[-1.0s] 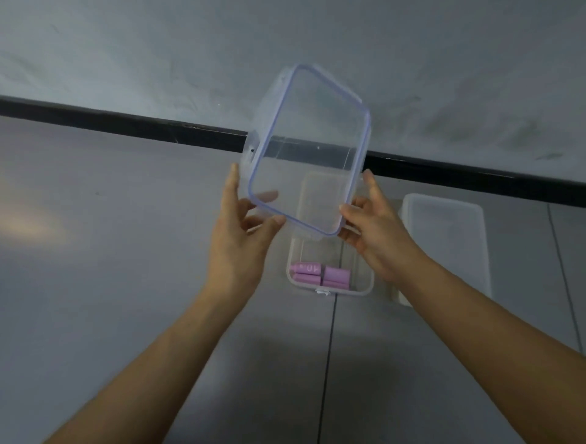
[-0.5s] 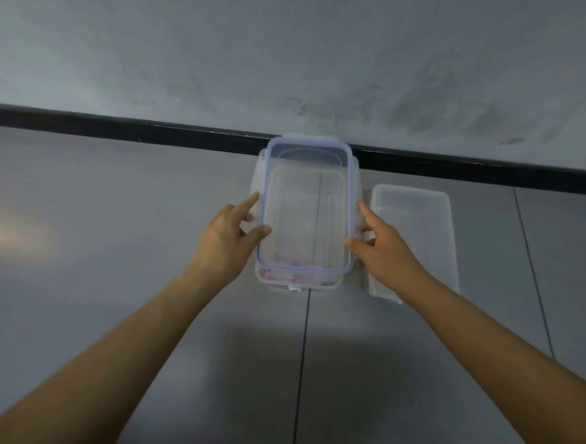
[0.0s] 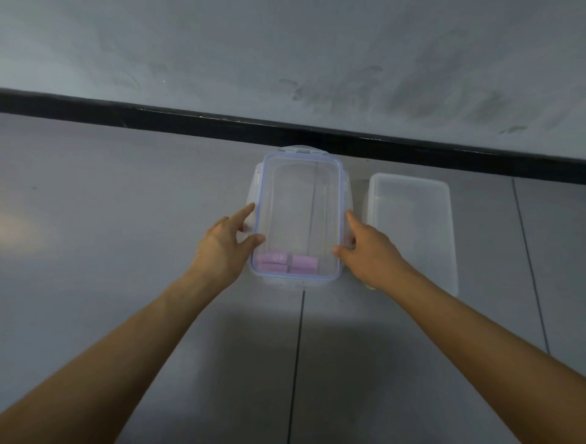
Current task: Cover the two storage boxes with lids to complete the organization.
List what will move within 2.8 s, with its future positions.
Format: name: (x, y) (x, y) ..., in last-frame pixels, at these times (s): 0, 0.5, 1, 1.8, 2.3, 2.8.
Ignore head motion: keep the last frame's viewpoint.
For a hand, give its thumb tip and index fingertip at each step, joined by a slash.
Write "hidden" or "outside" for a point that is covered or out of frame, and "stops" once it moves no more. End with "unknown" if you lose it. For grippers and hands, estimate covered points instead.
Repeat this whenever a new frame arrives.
left hand: (259, 232)/(249, 201) (265, 211)/(251, 177) (268, 199)/(257, 191) (306, 286)/(302, 225) (305, 284)/(301, 226) (301, 233)/(279, 193)
right hand: (333, 245)/(345, 210) (320, 232)/(336, 188) (329, 214)/(339, 185) (298, 160)/(303, 148) (300, 161)/(306, 152) (410, 274)/(435, 239)

